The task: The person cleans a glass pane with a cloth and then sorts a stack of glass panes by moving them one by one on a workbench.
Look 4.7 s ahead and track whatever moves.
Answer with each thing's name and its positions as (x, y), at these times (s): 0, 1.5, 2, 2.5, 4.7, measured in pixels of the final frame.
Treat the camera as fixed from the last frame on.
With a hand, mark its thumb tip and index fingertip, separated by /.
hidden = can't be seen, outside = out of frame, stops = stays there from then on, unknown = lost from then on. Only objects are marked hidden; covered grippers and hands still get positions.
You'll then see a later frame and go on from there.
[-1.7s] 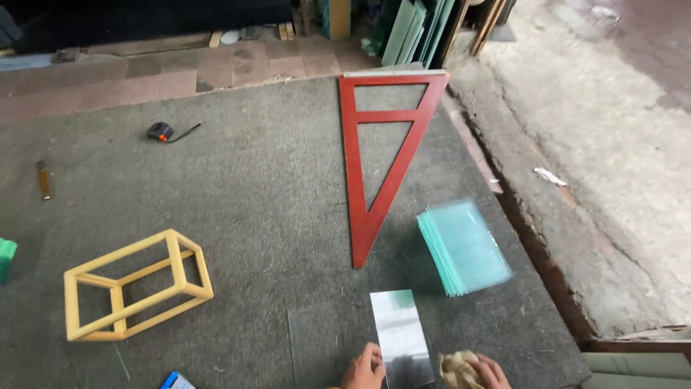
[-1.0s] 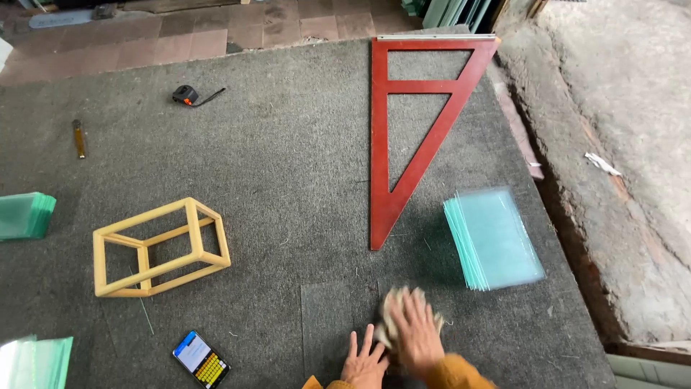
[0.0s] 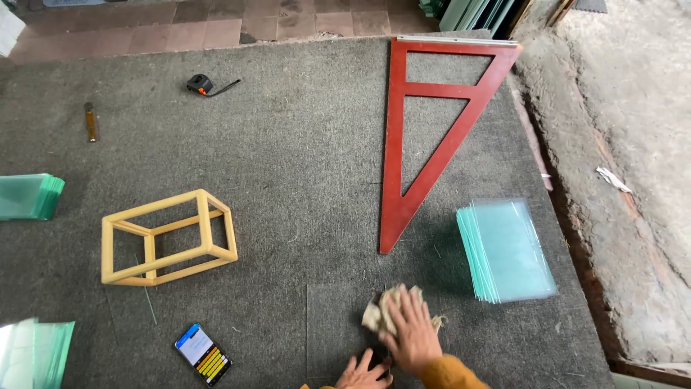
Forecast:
beige checked cloth: (394, 311) (429, 365) (445, 361) (464, 357) (511, 350)
clear glass pane: (397, 330) (419, 327) (373, 337) (379, 332) (421, 330)
left hand: outside/(392, 378) (412, 352)/(405, 348) (397, 339)/(387, 350) (403, 384)/(402, 361) unknown
right hand: (378, 331)/(386, 293) (438, 373)/(435, 340) unknown

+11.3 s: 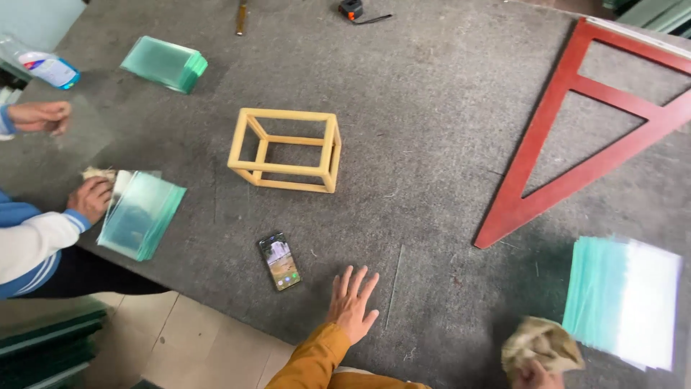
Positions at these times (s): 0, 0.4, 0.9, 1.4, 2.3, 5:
beige checked cloth: (540, 346) (460, 265) (397, 249) (427, 237) (450, 295) hidden
left hand: (374, 310)/(374, 276) (401, 315)/(391, 265) (398, 318)/(389, 264) (395, 322)/(386, 267) (400, 316)/(394, 267) unknown
right hand: (506, 368)/(512, 370) (466, 309)/(464, 274) (404, 283)/(406, 248) (437, 277)/(423, 242) (461, 343)/(449, 294) (574, 299)/(645, 286)

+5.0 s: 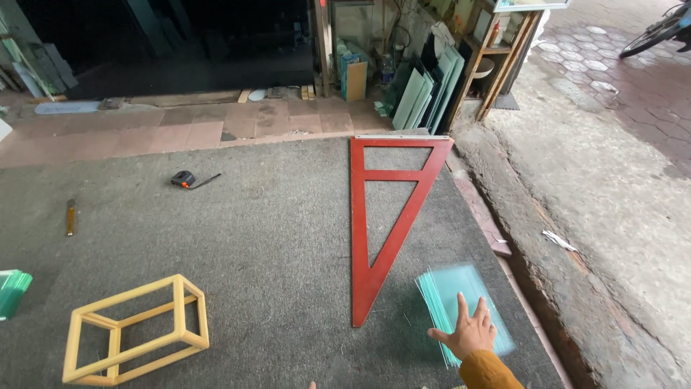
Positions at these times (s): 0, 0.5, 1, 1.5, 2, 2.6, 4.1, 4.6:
clear glass pane: (471, 311) (468, 311) (440, 328) outside (305, 388) (303, 382) hidden hidden
clear glass pane: hidden hidden hidden hidden hidden (467, 308) (305, 382) outside
right hand: (429, 333)/(460, 295) (437, 338)/(463, 294) (423, 342)/(446, 295) outside/(384, 376) (420, 342)/(445, 309) (439, 343)/(468, 296) (458, 310)/(497, 292) (476, 308)/(505, 288)

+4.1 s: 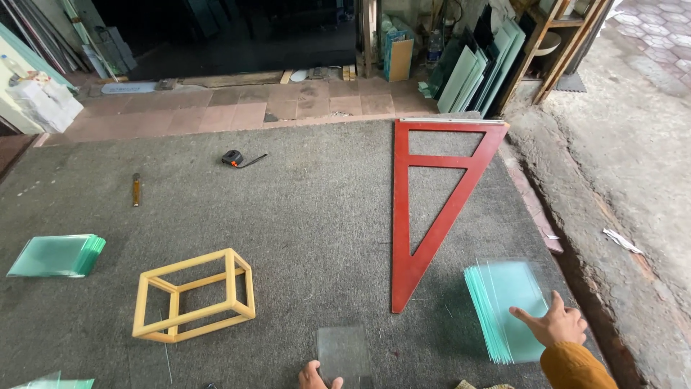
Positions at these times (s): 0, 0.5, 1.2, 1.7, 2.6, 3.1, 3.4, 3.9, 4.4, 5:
clear glass pane: (518, 309) (521, 310) (517, 306) (419, 338) (337, 369) (336, 372) hidden hidden hidden hidden
clear glass pane: hidden hidden hidden (507, 305) (521, 308) (403, 357) (345, 374) (338, 374) (337, 373) hidden
clear glass pane: hidden hidden hidden hidden hidden (514, 307) (514, 307) (525, 306) (535, 310) (340, 372)
left hand: (341, 379)/(319, 365) (340, 381)/(316, 361) (368, 388)/(335, 354) (378, 355)/(380, 343) (316, 374)/(304, 358) (396, 362)/(396, 356) (327, 370)/(331, 364) (323, 376)/(314, 360) (354, 363)/(353, 354) (327, 372)/(330, 363)
right hand: (510, 307)/(557, 293) (531, 307)/(566, 289) (559, 306)/(557, 297) (450, 348)/(444, 336) (557, 314)/(565, 318) (447, 356)/(442, 360) (498, 304)/(514, 293) (531, 307)/(554, 303) (564, 303)/(561, 303) (466, 304)/(468, 290)

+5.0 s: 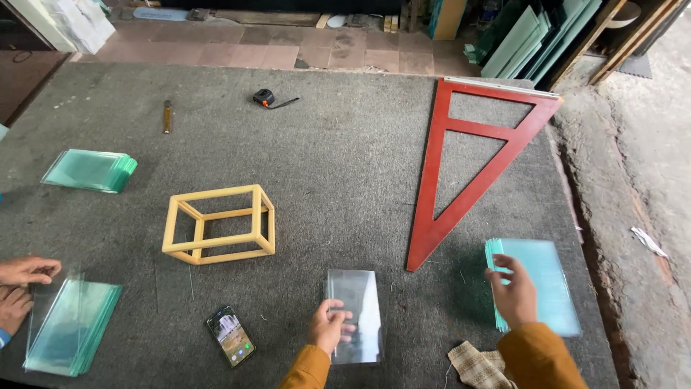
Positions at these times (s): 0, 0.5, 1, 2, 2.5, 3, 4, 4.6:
clear glass pane: (540, 285) (539, 287) (552, 291) (351, 321) (354, 322) (354, 322) hidden hidden
clear glass pane: hidden hidden hidden (540, 288) (556, 294) (512, 316) (352, 316) (359, 321)
clear glass pane: hidden hidden hidden hidden hidden (551, 287) (554, 288) (480, 295)
left hand: (341, 314)/(344, 306) (328, 328)/(319, 313) (368, 318)/(368, 308) (336, 328)/(331, 312) (361, 376)/(360, 359) (437, 335)/(431, 325) (330, 332)/(319, 319) (445, 317)/(438, 306)
right hand: (488, 272)/(492, 260) (550, 292)/(572, 291) (590, 313)/(581, 306) (545, 346)/(540, 336) (571, 298)/(574, 299) (537, 328)/(523, 324) (571, 293)/(576, 293) (505, 313)/(492, 311)

